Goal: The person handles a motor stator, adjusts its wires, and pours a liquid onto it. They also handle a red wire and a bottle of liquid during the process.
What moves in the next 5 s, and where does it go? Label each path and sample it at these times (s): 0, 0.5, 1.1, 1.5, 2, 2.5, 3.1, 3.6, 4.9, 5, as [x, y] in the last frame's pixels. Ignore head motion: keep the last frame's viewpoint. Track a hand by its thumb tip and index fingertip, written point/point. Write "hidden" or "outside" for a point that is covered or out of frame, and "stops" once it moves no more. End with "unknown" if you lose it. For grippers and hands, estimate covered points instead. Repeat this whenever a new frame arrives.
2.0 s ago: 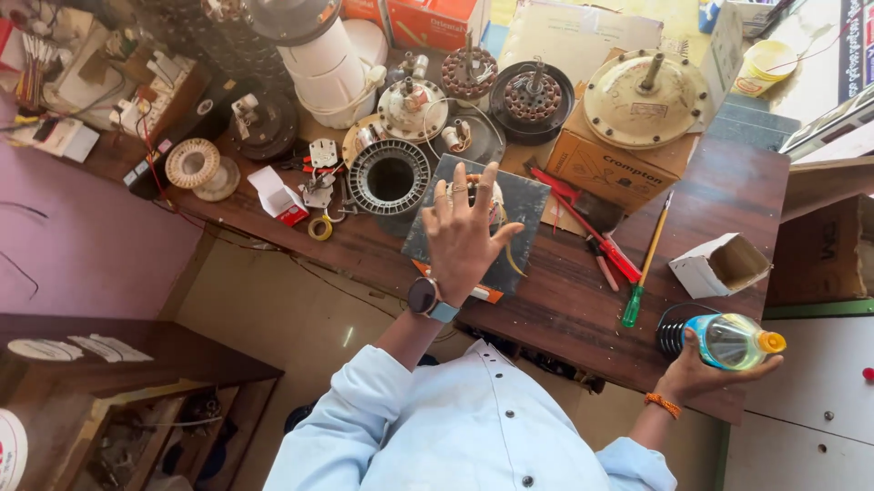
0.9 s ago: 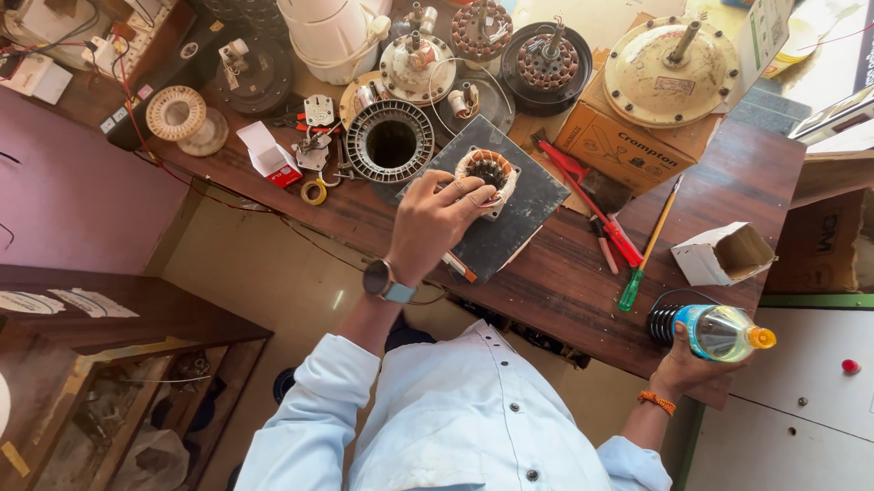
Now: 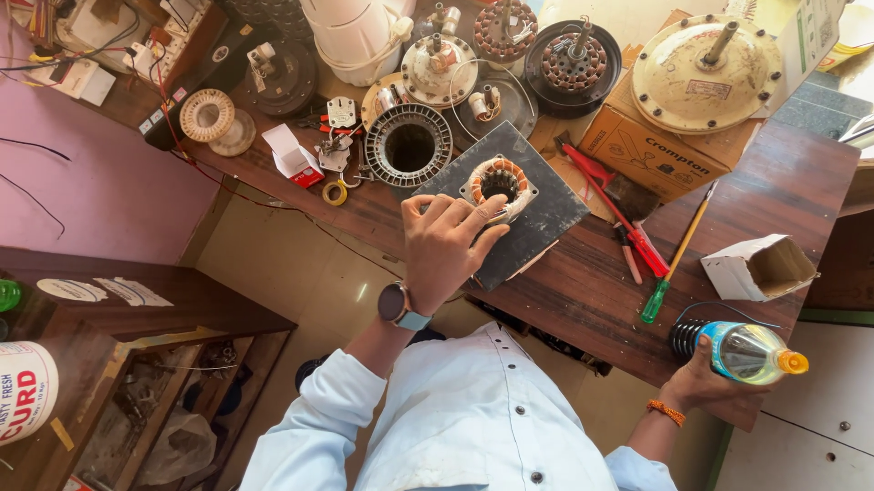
copper-wound motor stator with lead wires: [498, 190] [498, 195] [496, 197] [500, 194] [500, 198] [499, 192] [496, 196] [496, 193] [499, 216] [499, 215]
left hand: [505, 228]/[503, 198] [505, 230]/[503, 207] [496, 226]/[500, 213] [502, 238]/[505, 206] [504, 231]/[501, 220] [505, 245]/[502, 207] [510, 229]/[501, 218] [502, 198]/[532, 174] [513, 209]/[534, 206] [516, 210]/[538, 208]
right hand: [714, 306]/[828, 348] [716, 311]/[823, 355] [712, 310]/[822, 358] [712, 307]/[827, 357] [711, 304]/[830, 359] [712, 310]/[823, 359] [714, 307]/[822, 357] [715, 305]/[825, 355] [470, 232]/[540, 200] [467, 230]/[538, 200]

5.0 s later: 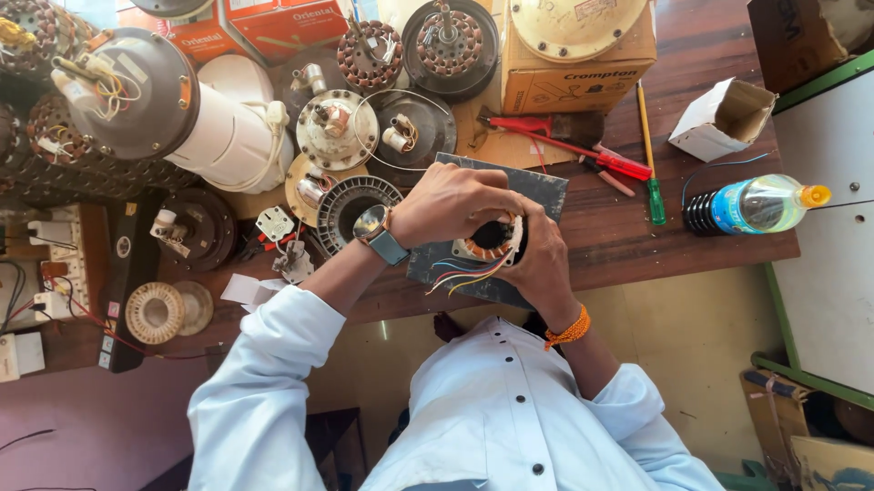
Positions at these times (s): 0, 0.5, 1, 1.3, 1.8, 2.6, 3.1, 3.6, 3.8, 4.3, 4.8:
copper-wound motor stator with lead wires: [490, 235] [489, 232] [492, 239] [501, 235] [486, 232] [483, 232] [476, 229] [473, 241] stops
left hand: [503, 223]/[522, 210] [500, 221]/[503, 197] [508, 227]/[498, 212] [519, 222]/[508, 207] [483, 205]/[479, 183] [492, 205]/[480, 196] [463, 224]/[446, 176] [486, 288]/[483, 189] [486, 291]/[475, 200] [486, 280]/[470, 203] [462, 228]/[465, 201]
right hand: [468, 262]/[512, 197] [466, 259]/[508, 196] [464, 257]/[510, 207] [468, 253]/[516, 207] [461, 251]/[505, 206] [456, 255]/[504, 205] [467, 270]/[502, 202] [481, 286]/[490, 195] [477, 286]/[487, 206] [478, 286]/[495, 203] [458, 289]/[487, 210]

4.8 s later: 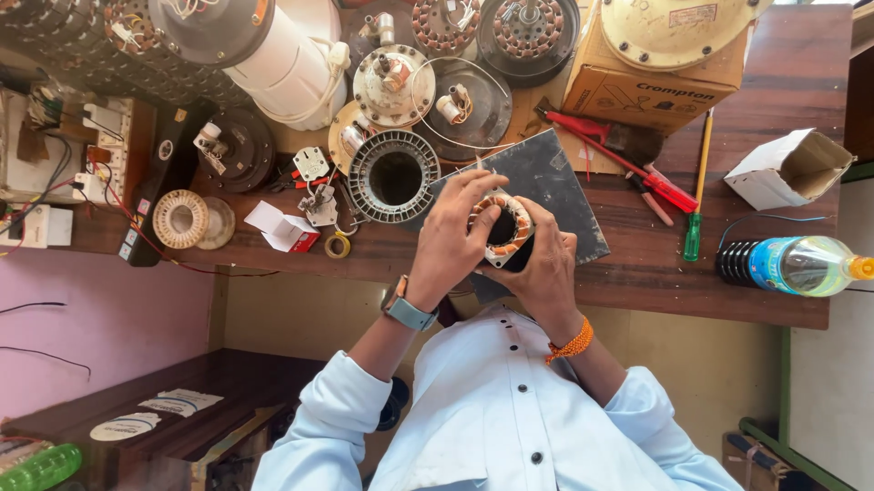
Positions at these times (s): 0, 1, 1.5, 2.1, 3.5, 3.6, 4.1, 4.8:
left hand: [493, 209]/[503, 183] [503, 228]/[512, 195] [505, 221]/[517, 204] [510, 217]/[514, 185] [533, 192]/[530, 190] [548, 196]/[533, 186] [493, 254]/[501, 198] [498, 270]/[514, 196]

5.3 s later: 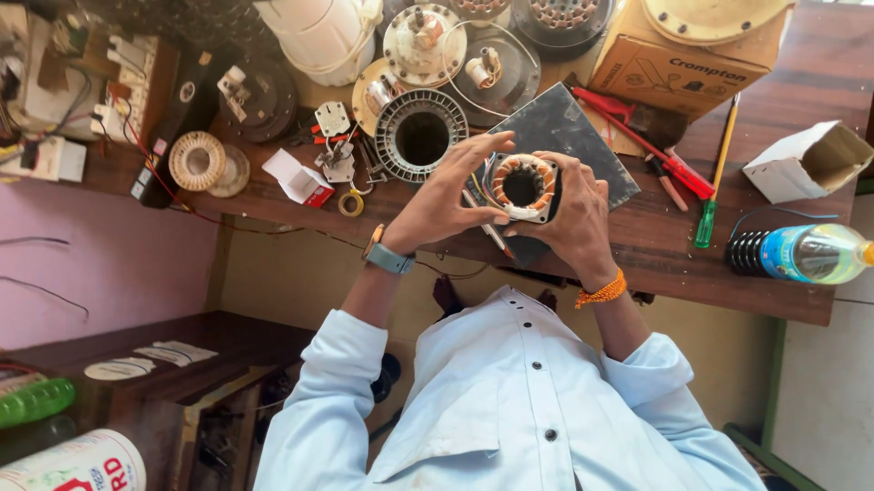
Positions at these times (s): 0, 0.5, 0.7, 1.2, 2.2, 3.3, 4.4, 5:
copper-wound motor stator with lead wires: [523, 187] [531, 193] [531, 199] [531, 195] [527, 190] [554, 188] [548, 196] [546, 197]
left hand: [510, 228]/[507, 130] [521, 234]/[527, 153] [522, 233]/[525, 157] [534, 242]/[518, 145] [476, 211]/[452, 181] [500, 236]/[490, 223] [512, 217]/[551, 155] [520, 215]/[553, 153]
right hand: [499, 229]/[540, 157] [508, 235]/[548, 164] [509, 239]/[548, 166] [510, 223]/[550, 165] [495, 220]/[555, 168] [529, 243]/[595, 143] [543, 243]/[560, 163] [538, 242]/[558, 159]

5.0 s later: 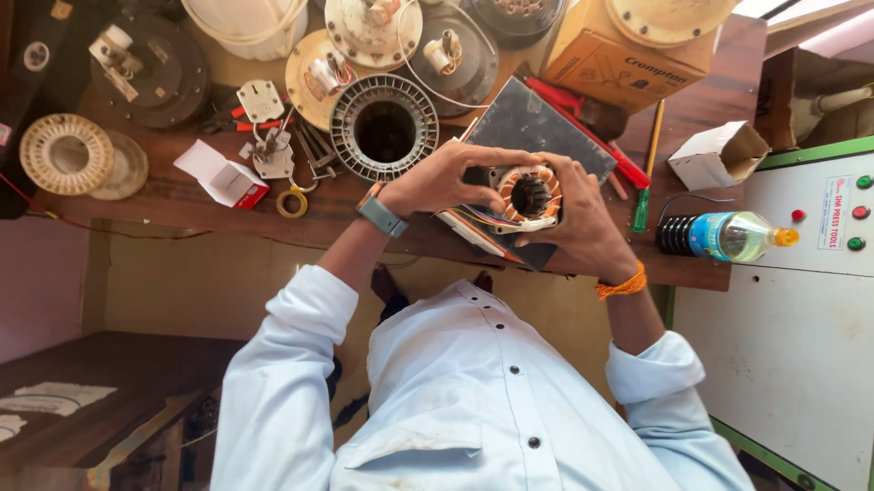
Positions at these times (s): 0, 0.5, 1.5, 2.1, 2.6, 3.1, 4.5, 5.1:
left hand: [506, 217]/[538, 153] [524, 235]/[509, 155] [525, 227]/[506, 148] [518, 236]/[505, 157] [511, 230]/[490, 177] [547, 244]/[500, 170] [553, 241]/[520, 171] [549, 271]/[505, 189]
right hand: [515, 241]/[535, 157] [500, 238]/[528, 160] [524, 248]/[555, 143] [522, 237]/[515, 159] [542, 238]/[526, 155] [536, 234]/[540, 177] [627, 253]/[610, 249] [648, 272]/[647, 228]

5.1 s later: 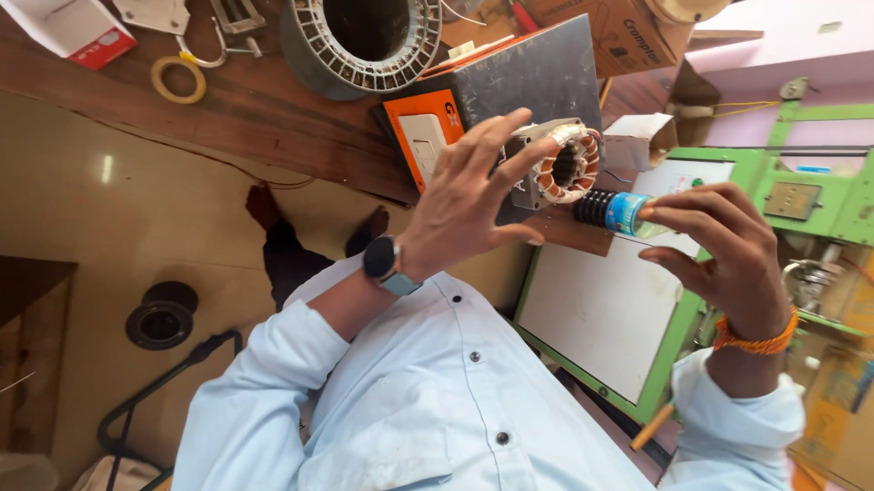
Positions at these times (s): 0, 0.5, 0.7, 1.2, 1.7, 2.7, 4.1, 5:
copper-wound motor stator with lead wires: [559, 164] [557, 163] [560, 164] [559, 164] [558, 164] [536, 159] [499, 149] [492, 144]
left hand: [541, 238]/[539, 142] [548, 223]/[534, 133] [550, 224]/[536, 133] [545, 223]/[532, 134] [538, 225]/[539, 141] [487, 175]/[481, 123] [492, 125]/[469, 94] [487, 118]/[490, 100]
right hand: [634, 253]/[649, 212] [614, 201]/[591, 157] [622, 196]/[597, 152] [608, 192]/[600, 154] [636, 194]/[652, 171] [680, 274]/[673, 263] [633, 214]/[645, 219] [632, 214]/[649, 217]

